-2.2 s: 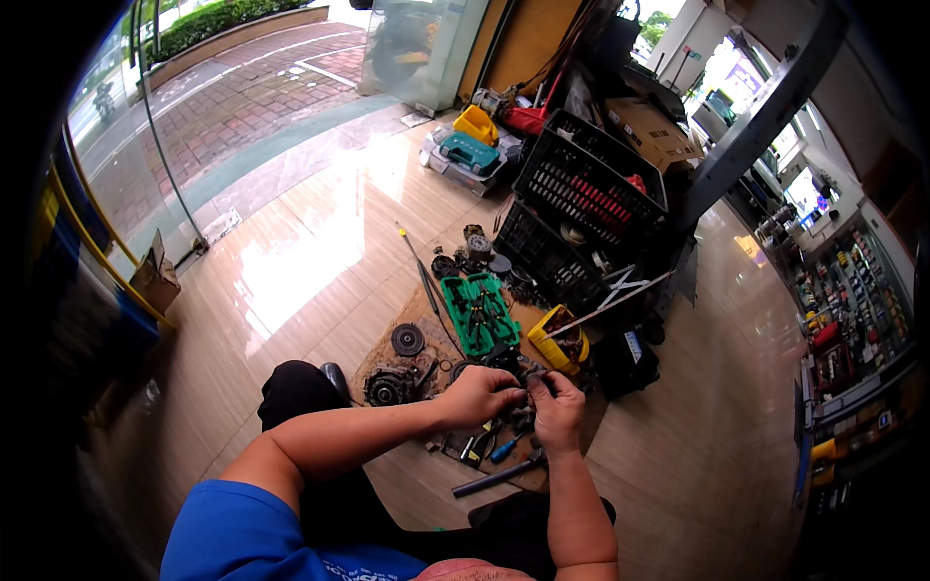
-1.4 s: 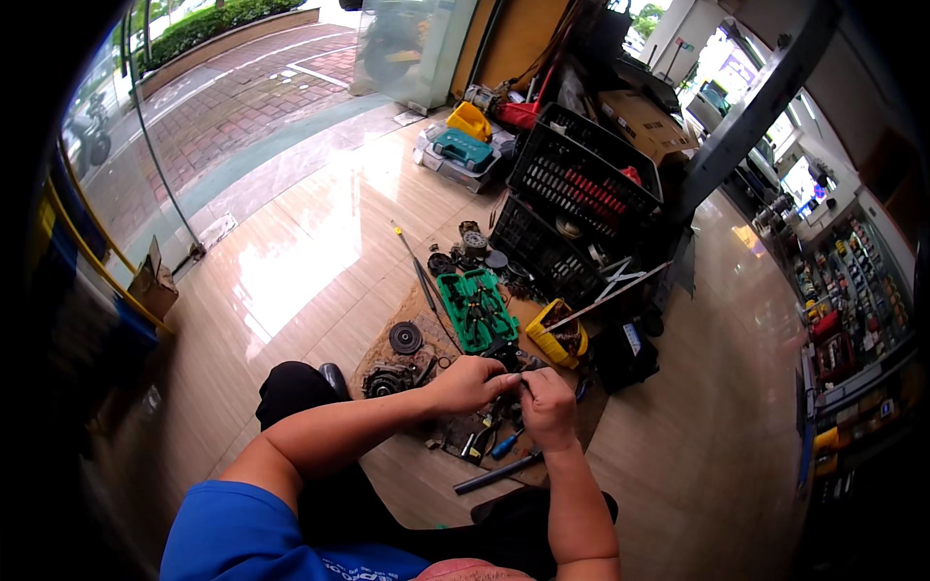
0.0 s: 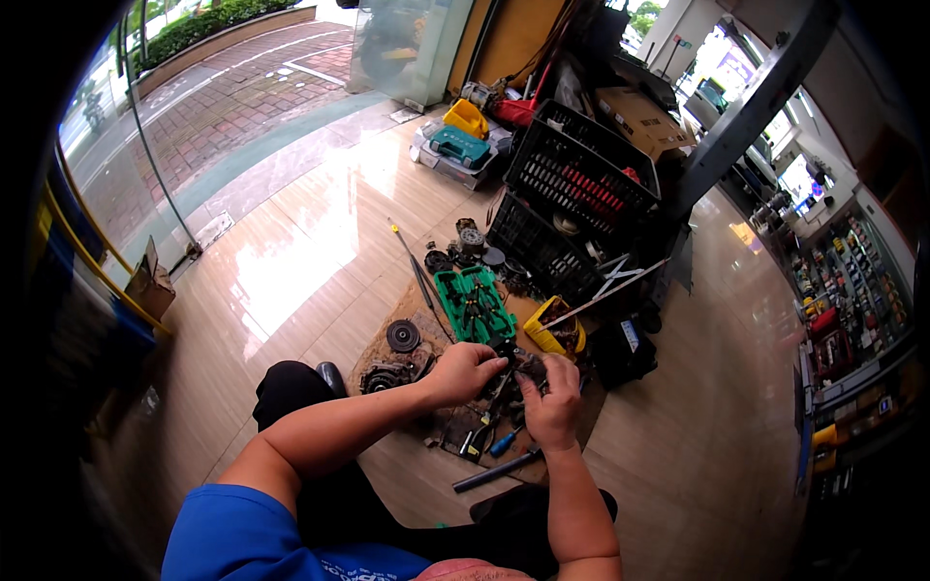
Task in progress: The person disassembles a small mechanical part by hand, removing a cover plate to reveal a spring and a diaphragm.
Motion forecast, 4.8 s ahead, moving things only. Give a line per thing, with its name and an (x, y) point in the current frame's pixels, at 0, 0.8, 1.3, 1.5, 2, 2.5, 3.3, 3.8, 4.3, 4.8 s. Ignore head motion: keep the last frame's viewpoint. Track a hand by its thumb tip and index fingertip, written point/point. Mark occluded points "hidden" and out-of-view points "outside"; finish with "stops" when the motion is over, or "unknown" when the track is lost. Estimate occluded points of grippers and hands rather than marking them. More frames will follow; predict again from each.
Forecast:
right hand: (527, 374)/(542, 357) (518, 380)/(520, 375) stops

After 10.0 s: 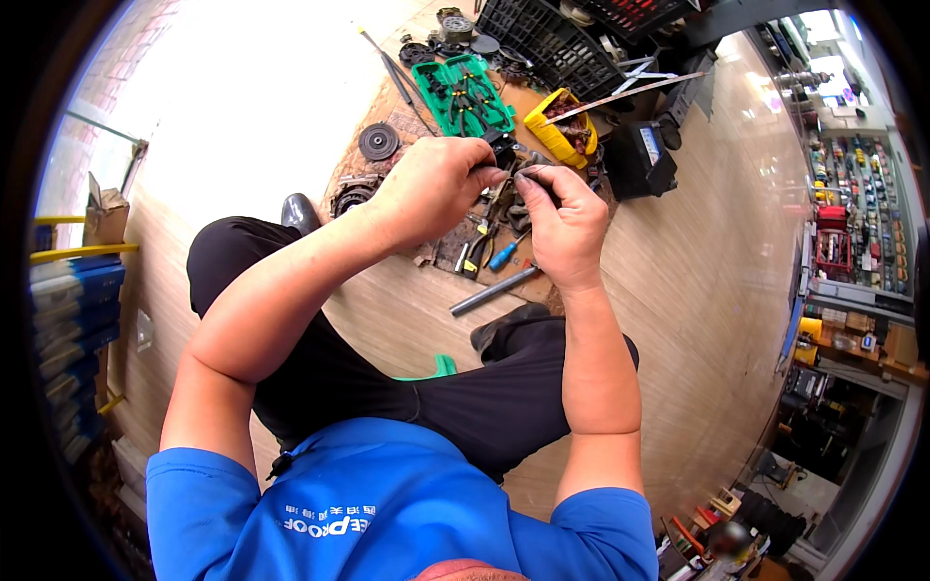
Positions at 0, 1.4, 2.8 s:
small dark metal mechanical part: (529, 177) (545, 180) (504, 174)
left hand: (500, 174)/(481, 171) (505, 187)/(500, 172) (496, 163)/(509, 156)
right hand: (523, 185)/(528, 176) (534, 183)/(533, 181) (514, 197)/(502, 186)

